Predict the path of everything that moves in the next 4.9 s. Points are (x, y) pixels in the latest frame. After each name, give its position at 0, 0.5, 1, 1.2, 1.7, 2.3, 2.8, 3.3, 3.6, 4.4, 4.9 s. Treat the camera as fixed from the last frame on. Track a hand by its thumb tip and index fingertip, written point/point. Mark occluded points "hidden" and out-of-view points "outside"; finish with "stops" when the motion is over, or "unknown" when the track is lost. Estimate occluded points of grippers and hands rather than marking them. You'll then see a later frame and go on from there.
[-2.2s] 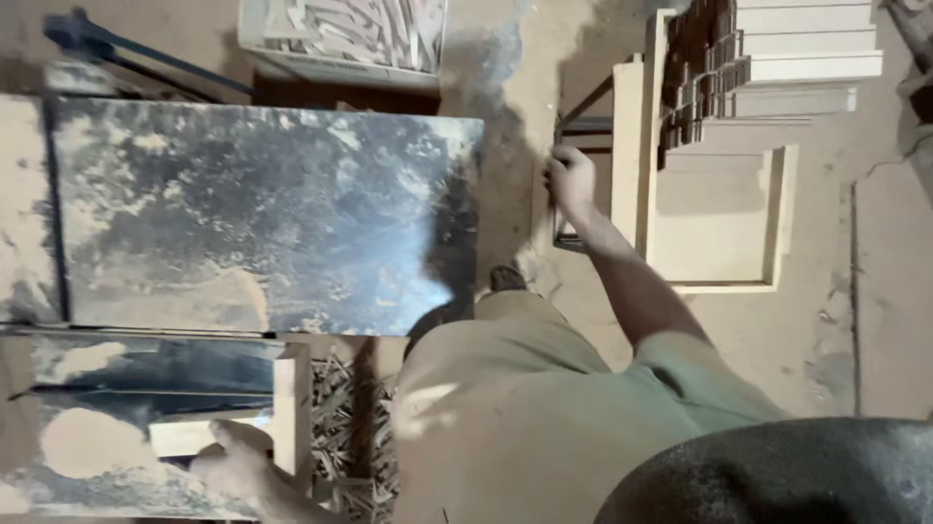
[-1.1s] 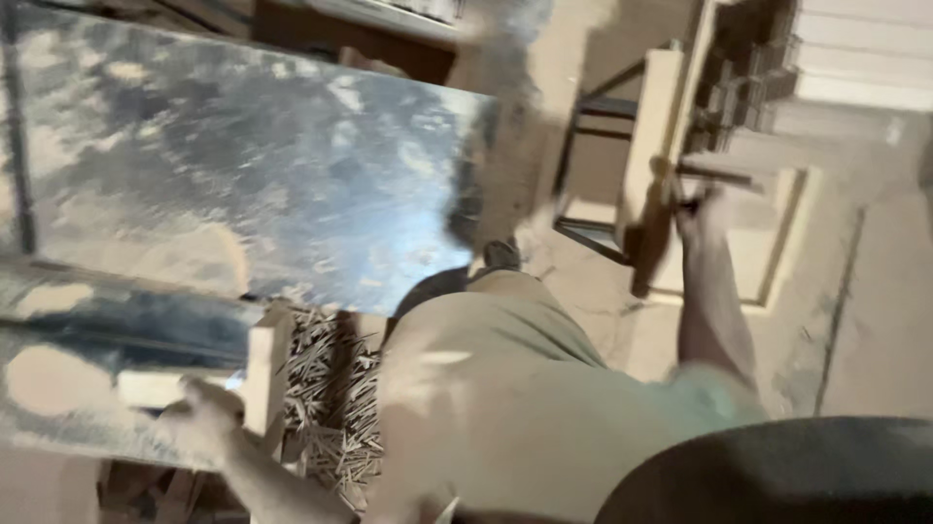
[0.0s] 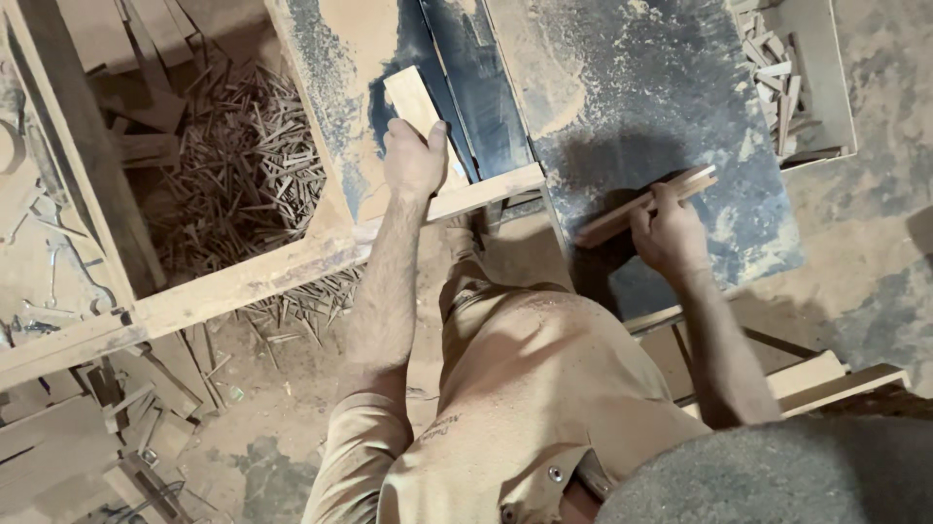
table saw sled with wooden fences and guide block: (408, 73) (407, 71) (415, 81) (416, 86) (417, 95) (415, 89) (411, 91) (382, 22) outside (379, 7) outside
bundle of thin wooden slats: (647, 205) (680, 189) (621, 172) (510, 120) (463, 140) (464, 136) (456, 128) (423, 43) (421, 32) outside outside
left hand: (444, 125)/(408, 134) (445, 125)/(409, 133) (459, 141)/(426, 146) (460, 157)/(429, 155) (453, 112)/(433, 85) (447, 92)/(420, 69) (457, 140)/(420, 147) (425, 61)/(389, 70) (422, 41)/(375, 45) unknown
right hand: (642, 206)/(654, 183) (661, 200)/(709, 169) (625, 167)/(629, 156) (529, 137)/(520, 131) (506, 165)/(506, 153) (498, 156)/(503, 154) (486, 167)/(504, 171) (458, 86)/(469, 88) (479, 84)/(485, 86) (482, 19)/(477, 26) (483, 59)/(486, 62)

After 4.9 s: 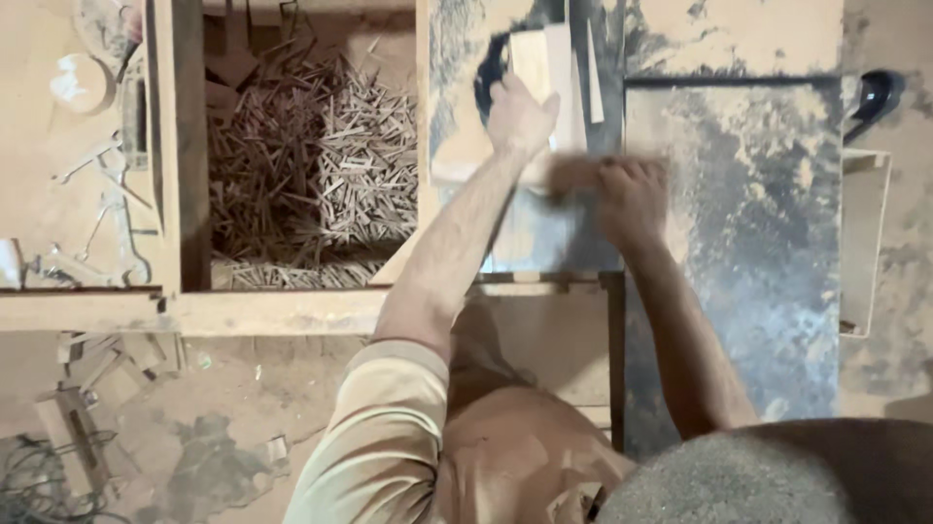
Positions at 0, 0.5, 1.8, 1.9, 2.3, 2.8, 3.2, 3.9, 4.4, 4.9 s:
table saw sled with wooden fences and guide block: (528, 41) (528, 173) (534, 180) (527, 178) (543, 169) (530, 174) (517, 173) (489, 177) (465, 147) (469, 139)
bundle of thin wooden slats: (561, 87) (564, 233) (575, 241) (582, 235) (582, 222) (571, 233) (609, 215) outside hidden hidden
bunch of narrow wood offcuts: (593, 73) (604, 218) (672, 254) (677, 285) (303, 168) hidden hidden hidden hidden hidden
left hand: (559, 94)/(513, 82) (563, 245)/(521, 234) (571, 259)/(541, 250) (568, 250)/(534, 238) (568, 234)/(534, 221) (555, 245)/(518, 234) (540, 238)/(507, 232) (505, 247)/(474, 259) (464, 212)/(427, 207) (456, 202)/(424, 217)
right hand: (602, 181)/(602, 182) (594, 257)/(613, 234) (674, 290)/(686, 282) (677, 306)/(684, 302) (577, 254)/(579, 242) (560, 260)/(561, 262) (607, 264)/(606, 258) (690, 517)/(693, 518) (815, 476)/(829, 476) outside

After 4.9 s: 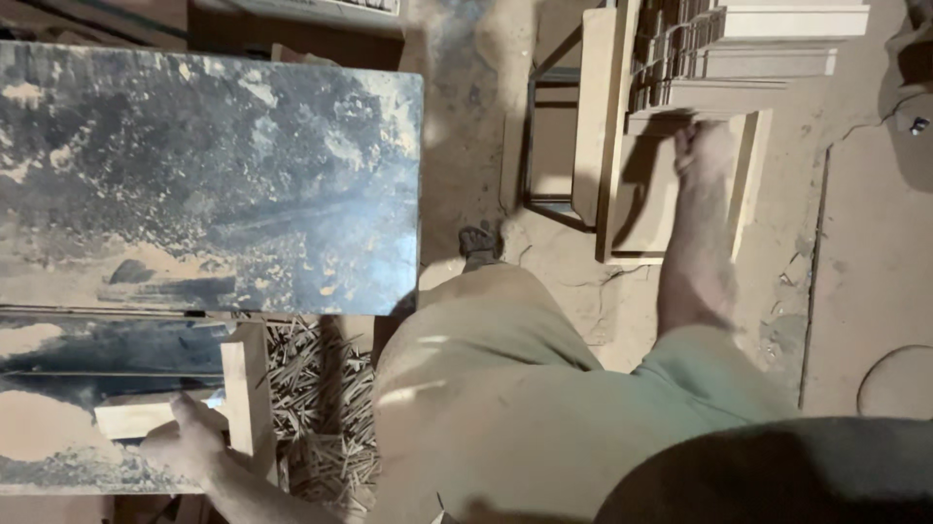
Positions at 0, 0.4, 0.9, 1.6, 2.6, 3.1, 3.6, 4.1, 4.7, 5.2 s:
table saw sled with wooden fences and guide block: (90, 400) (105, 401) (111, 400) (189, 365) (120, 365) (130, 355) (116, 378) (125, 370) (138, 364) (72, 364)
bundle of thin wooden slats: (700, 119) (697, 105) (566, 137) (326, 160) (310, 158) (212, 198) (201, 333) (201, 326) (195, 328) (123, 325)
left hand: (179, 396)/(200, 424) (183, 392)/(195, 419) (204, 375)/(214, 406) (207, 337)/(192, 374) (208, 328)/(193, 365) (225, 329)/(216, 359) (149, 366)/(116, 378) (145, 344)/(119, 346) (202, 338)/(202, 372) (117, 341)/(127, 371)
right hand: (701, 117)/(704, 118) (729, 76)/(713, 71) (577, 162)/(571, 149) (337, 170)/(315, 164) (335, 157)/(295, 146) (214, 202)/(210, 194) (230, 310)/(225, 302) (233, 313)/(229, 301) (225, 318)/(240, 301) (160, 304)/(171, 295)

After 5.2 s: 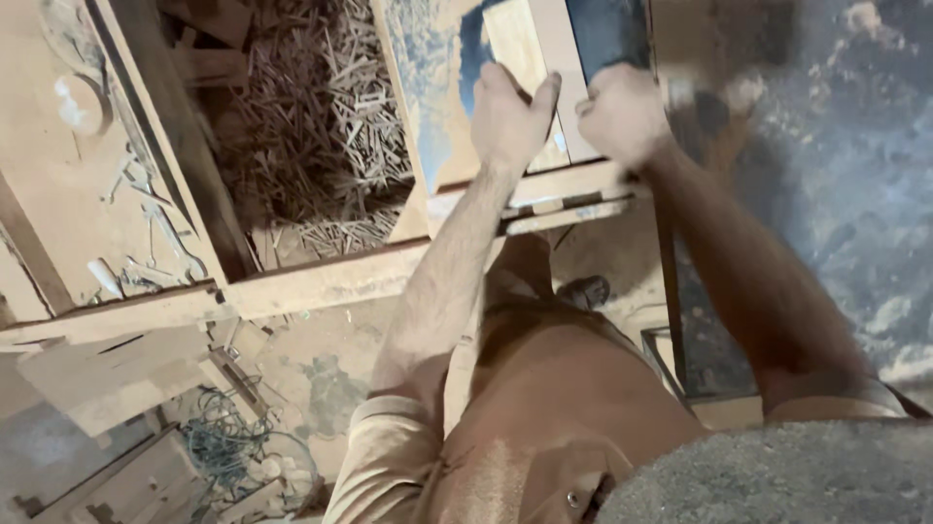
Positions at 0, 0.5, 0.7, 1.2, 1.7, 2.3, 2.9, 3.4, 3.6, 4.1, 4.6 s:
table saw sled with wooden fences and guide block: (510, 29) outside (514, 2) outside outside (530, 51) (536, 67) (570, 52) (560, 44) (535, 49) (491, 54)
bundle of thin wooden slats: (566, 76) (563, 9) (569, 20) outside outside (582, 118) (595, 136) (628, 117) (615, 113) (590, 109) (912, 233)
bunch of narrow wood offcuts: hidden hidden hidden hidden outside (630, 99) outside (785, 71) (521, 20) hidden hidden
left hand: (556, 81)/(511, 90) (551, 14)/(495, 14) (551, 16)/(496, 17) outside outside (578, 131)/(530, 130) (594, 156)/(546, 152) (620, 140)/(568, 134) (621, 147)/(588, 137) (583, 136)/(558, 121) (520, 127)/(489, 136)
right hand: (589, 104)/(600, 113) (621, 102)/(625, 102) (639, 131)/(634, 123) (651, 20)/(630, 24) (637, 40)/(628, 28) (617, 144)/(659, 116) outside (792, 61)/(784, 86) (559, 66)/(558, 76) (603, 144)/(599, 136) (893, 259)/(875, 249)

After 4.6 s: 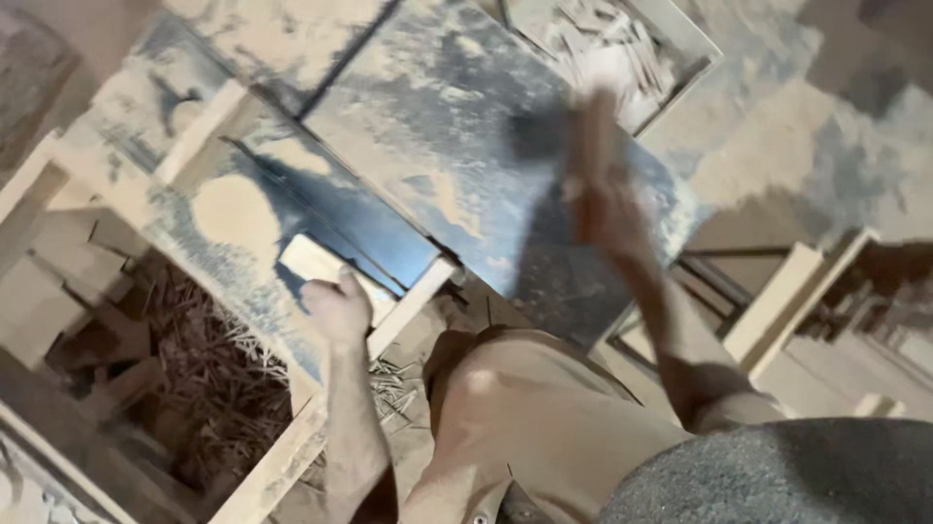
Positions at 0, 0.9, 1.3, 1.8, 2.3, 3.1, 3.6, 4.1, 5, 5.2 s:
table saw sled with wooden fences and guide block: (292, 240) (254, 232) (252, 237) (251, 236) (273, 239) (303, 225) (295, 220) (301, 222) (306, 228) (305, 231)
bundle of thin wooden slats: hidden (845, 380) (844, 377) (848, 378) (763, 334) (588, 236) (601, 245) (572, 223) (345, 253) (345, 252)
left hand: (348, 268)/(333, 289) (298, 262)/(273, 293) (281, 264)/(260, 287) (283, 263)/(264, 285) (319, 270)/(288, 294) (346, 241)/(319, 261) (350, 245)/(325, 265) (363, 242)/(335, 260) (335, 254)/(306, 250) (336, 236)/(312, 223)
right hand: (596, 183)/(590, 185) (733, 234)/(734, 227) (844, 373)/(832, 359) (860, 367)/(857, 352) (744, 348)/(744, 346) (576, 224)/(584, 206) (591, 229)/(592, 222) (574, 208)/(557, 185) (406, 243)/(404, 230) (416, 248)/(413, 235)

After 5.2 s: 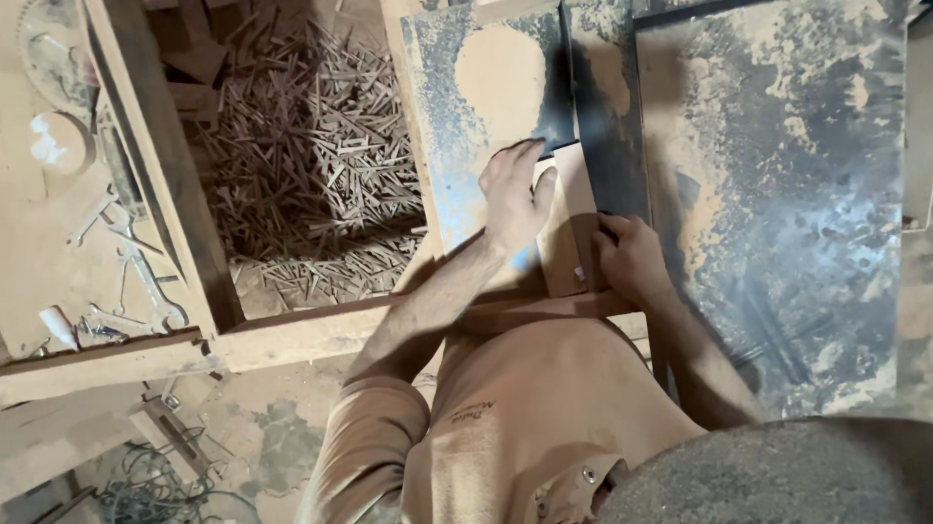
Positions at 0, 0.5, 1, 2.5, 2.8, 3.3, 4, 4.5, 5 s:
table saw sled with wooden fences and guide block: (528, 146) (524, 146) (523, 141) (518, 64) outside (524, 75) (529, 135) (546, 129) (534, 133)
bundle of thin wooden slats: (580, 215) (581, 216) (569, 199) (564, 73) outside (569, 135) (588, 187) (598, 194) (584, 188)
bunch of narrow wood offcuts: hidden hidden hidden hidden outside outside (674, 156) (445, 92) hidden
left hand: (552, 174)/(540, 144) (557, 168)/(557, 148) (565, 208)/(514, 201) (547, 46)/(502, 45) outside (568, 141)/(519, 138) (584, 197)/(534, 188) (595, 195)/(549, 185) (569, 198)/(543, 196)
right hand: (599, 232)/(601, 216) (596, 237)/(595, 222) (582, 221)/(590, 223) (633, 141)/(624, 134) (616, 40)/(610, 40) (635, 212)/(630, 200) (651, 202)/(671, 183) (559, 172)/(548, 150) (587, 212)/(588, 216)

